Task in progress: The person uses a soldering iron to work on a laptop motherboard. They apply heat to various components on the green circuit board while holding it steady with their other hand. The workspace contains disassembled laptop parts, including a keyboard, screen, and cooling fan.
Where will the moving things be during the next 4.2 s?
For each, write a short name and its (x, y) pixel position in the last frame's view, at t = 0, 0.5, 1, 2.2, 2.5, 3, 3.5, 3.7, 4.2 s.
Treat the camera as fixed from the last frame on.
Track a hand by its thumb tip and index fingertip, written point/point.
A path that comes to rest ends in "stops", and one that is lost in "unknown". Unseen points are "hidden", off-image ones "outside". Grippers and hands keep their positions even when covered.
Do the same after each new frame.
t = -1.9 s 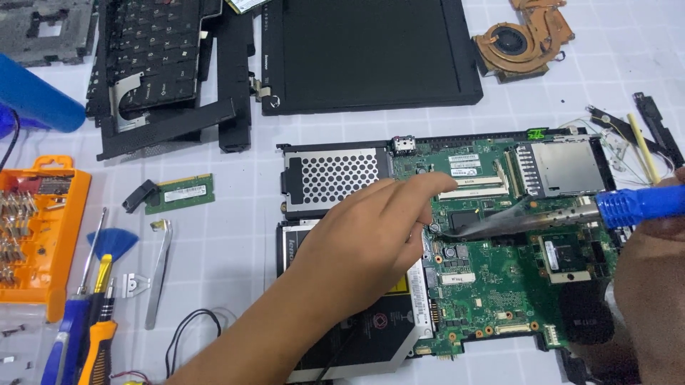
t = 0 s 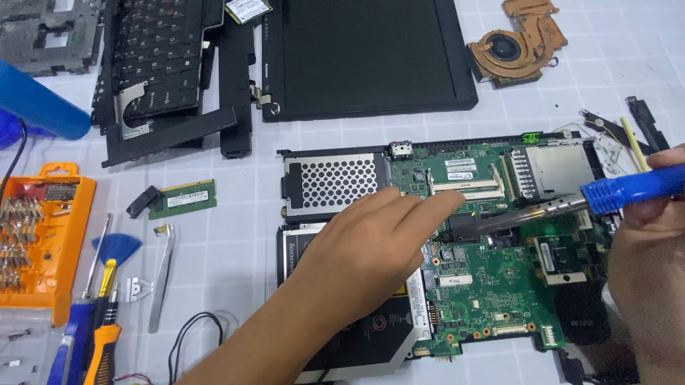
left hand: (393, 231)/(453, 202) (398, 236)/(451, 203) (396, 232)/(451, 196) (401, 241)/(450, 192) stops

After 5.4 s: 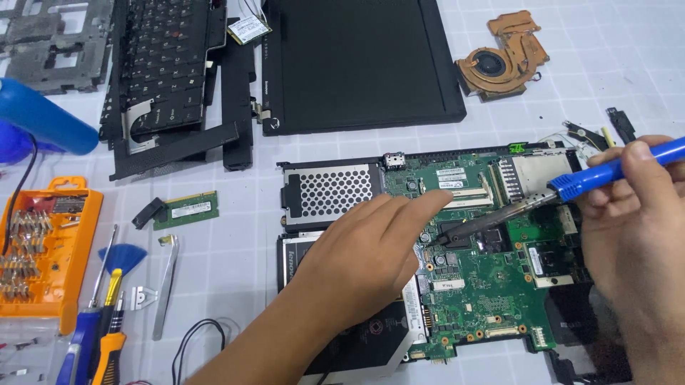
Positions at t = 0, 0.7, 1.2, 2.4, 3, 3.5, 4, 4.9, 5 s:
left hand: (397, 246)/(442, 196) (395, 240)/(448, 202) (392, 239)/(450, 204) (397, 246)/(453, 215) (395, 241)/(452, 213) (384, 241)/(449, 212) (384, 243)/(450, 210) (395, 248)/(447, 207) (395, 247)/(447, 208)

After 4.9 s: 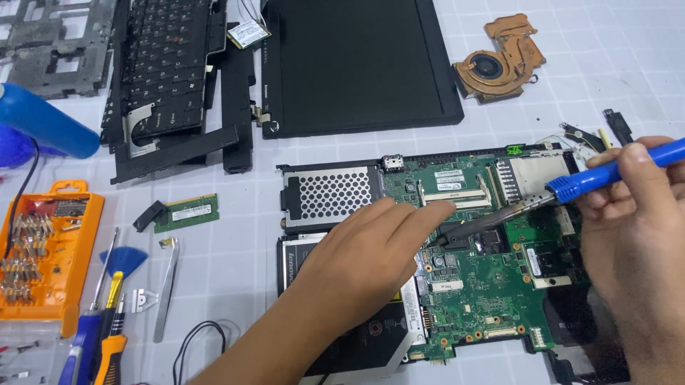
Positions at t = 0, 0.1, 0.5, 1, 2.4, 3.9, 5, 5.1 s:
right hand: (631, 151)/(638, 150) (636, 148)/(641, 150) (635, 148)/(642, 150) (626, 150)/(636, 149) (632, 169)/(638, 150) (628, 168)/(632, 152) stops

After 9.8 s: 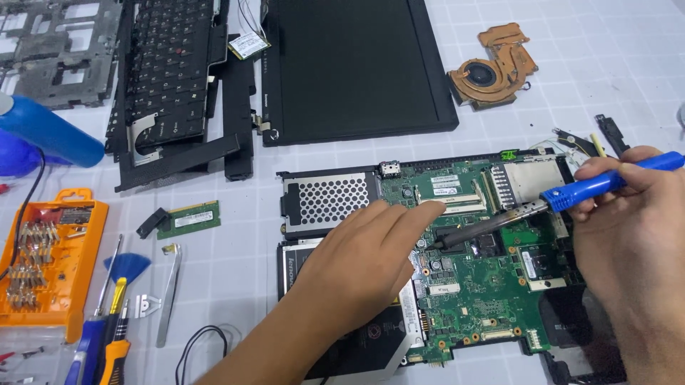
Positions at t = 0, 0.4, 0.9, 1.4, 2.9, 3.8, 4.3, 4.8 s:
blue-handled soldering iron: (547, 200) (542, 202) (547, 200) (543, 201) (519, 210) (566, 202) (657, 194) (647, 194)
left hand: (394, 255)/(435, 209) (396, 254)/(435, 209) (396, 255)/(435, 208) (393, 255)/(435, 210) (332, 197)/(335, 150) (395, 245)/(427, 210) (390, 225)/(401, 197) (407, 210)/(415, 180)
right hand: (618, 168)/(632, 161) (609, 173)/(625, 157) (617, 170)/(628, 161) (609, 172)/(625, 156) (564, 170)/(596, 169) (634, 146)/(639, 157) outside outside

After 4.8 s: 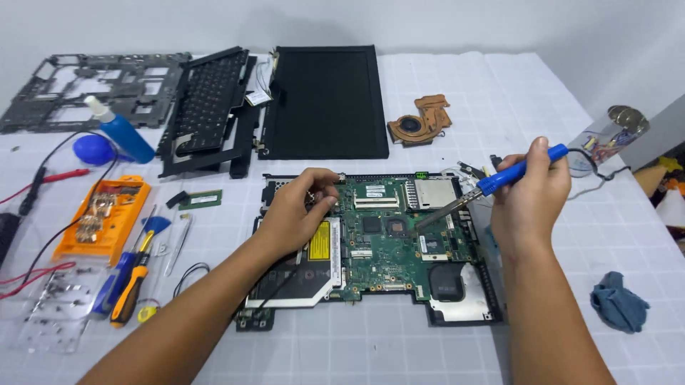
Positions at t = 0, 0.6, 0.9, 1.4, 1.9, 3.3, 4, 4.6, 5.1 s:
blue-handled soldering iron: (483, 188) (495, 176) (489, 187) (478, 208) (472, 205) stops
left hand: (333, 200)/(337, 180) (379, 237)/(383, 231) (378, 239)/(383, 236) (354, 261)/(373, 259) (352, 259)/(376, 255) (366, 254)/(384, 247) (365, 255)/(384, 246) (361, 262)/(380, 263) (358, 261)/(379, 257)
right hand: (544, 140)/(531, 154) (555, 122)/(551, 132) (535, 132)/(547, 142) (521, 154)/(529, 167) (513, 150)/(520, 162) (511, 151)/(519, 161) (509, 152)/(518, 164) stops

